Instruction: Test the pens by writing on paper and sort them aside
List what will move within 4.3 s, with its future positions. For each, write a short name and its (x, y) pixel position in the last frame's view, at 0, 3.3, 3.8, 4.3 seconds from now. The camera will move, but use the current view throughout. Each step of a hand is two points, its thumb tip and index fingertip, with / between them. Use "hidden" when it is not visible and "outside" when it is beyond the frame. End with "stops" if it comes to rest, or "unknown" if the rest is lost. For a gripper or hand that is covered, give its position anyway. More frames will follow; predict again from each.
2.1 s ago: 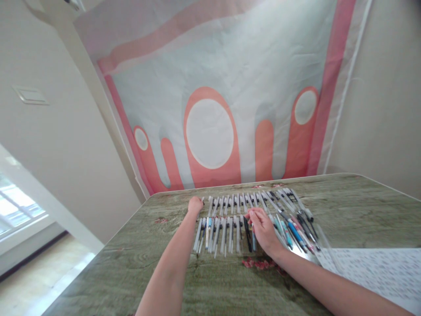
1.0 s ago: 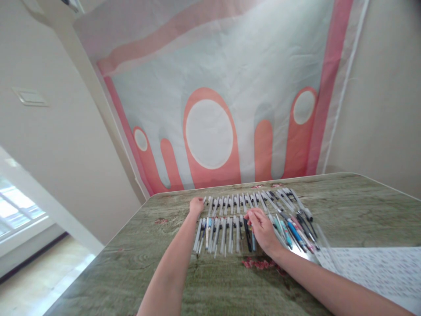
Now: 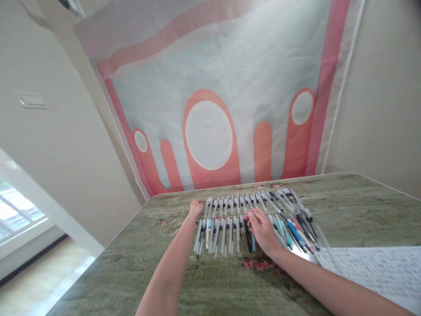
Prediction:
right hand: (251, 214)/(246, 220) (326, 202)/(322, 209) (330, 201)/(324, 207) (326, 201)/(321, 208)

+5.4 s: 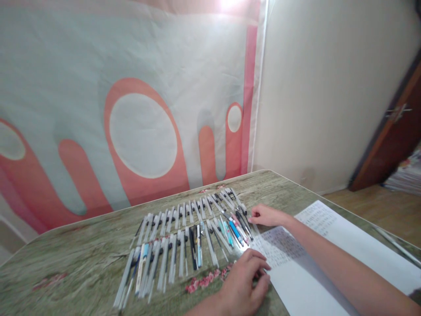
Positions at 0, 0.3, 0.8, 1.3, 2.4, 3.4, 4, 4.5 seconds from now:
clear gel pen with black grip: (255, 226) (256, 226) (250, 231) (226, 221) (210, 219) (212, 221) (200, 222) (206, 221)
left hand: (268, 281)/(274, 273) (266, 276)/(271, 269) (258, 250)/(258, 246) (242, 241)/(244, 243) (223, 224)/(223, 224) (219, 222)/(219, 222) (210, 217)/(210, 218) (212, 217)/(211, 218)
right hand: (251, 220)/(257, 222) (253, 219)/(259, 222) (243, 214)/(245, 218) (246, 214)/(250, 216) (250, 215)/(252, 220) (232, 224)/(231, 225) (271, 186)/(266, 189) (279, 175)/(282, 179)

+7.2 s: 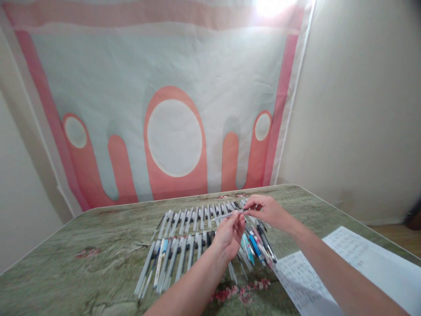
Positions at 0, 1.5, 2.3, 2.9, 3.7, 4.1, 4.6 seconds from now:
clear gel pen with black grip: (228, 215) (222, 215) (224, 213) (224, 213) (246, 214) (269, 187) (301, 208)
left hand: (237, 213)/(236, 213) (235, 213)/(233, 212) (235, 212)/(232, 211) (235, 212)/(233, 212) (250, 215)/(252, 216) (281, 250)/(284, 242) (293, 287)/(289, 262)
right hand: (246, 213)/(245, 211) (242, 216)/(243, 213) (243, 214)/(244, 214) (242, 214)/(248, 220) (248, 226)/(236, 208) (271, 184)/(254, 187) unknown

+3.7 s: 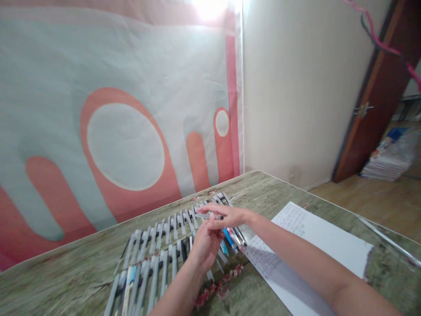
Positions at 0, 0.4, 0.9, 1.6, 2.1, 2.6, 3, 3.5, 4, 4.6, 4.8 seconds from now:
clear gel pen with black grip: (209, 216) (226, 184) (256, 195) (289, 207) (300, 204) (283, 187) (279, 183) (269, 208) stops
white paper with handwriting: (303, 259) (303, 259) (303, 259) (311, 262) (318, 259) (286, 222) (280, 220) stops
left hand: (214, 216)/(216, 216) (242, 241)/(245, 232) (257, 269)/(253, 247) (265, 269)/(259, 242) (264, 267)/(256, 243) (287, 277)/(275, 245) (294, 275)/(278, 244) stops
right hand: (211, 228)/(200, 213) (226, 182)/(214, 187) unknown

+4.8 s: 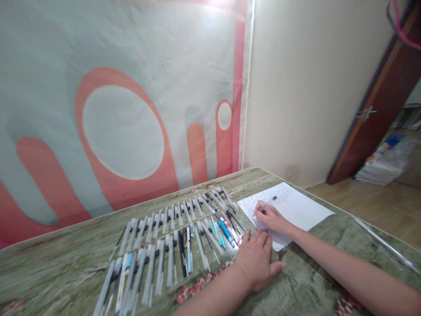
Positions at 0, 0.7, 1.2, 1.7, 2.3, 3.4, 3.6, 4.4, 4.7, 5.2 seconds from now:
clear gel pen with black grip: (266, 205) (265, 204) (265, 205) (265, 205) (264, 201) (247, 211) stops
left hand: (288, 265)/(275, 239) (288, 266)/(275, 239) (288, 266)/(276, 239) (288, 266)/(275, 239) (287, 268)/(274, 240) (236, 217)/(240, 217) (231, 211)/(233, 209) (230, 207)/(232, 211) stops
right hand: (257, 212)/(258, 215) (257, 213)/(259, 216) (257, 212)/(258, 215) (257, 212)/(259, 215) (255, 202)/(251, 205) (240, 210)/(235, 207) (238, 207)/(235, 204) (234, 207)/(234, 203) stops

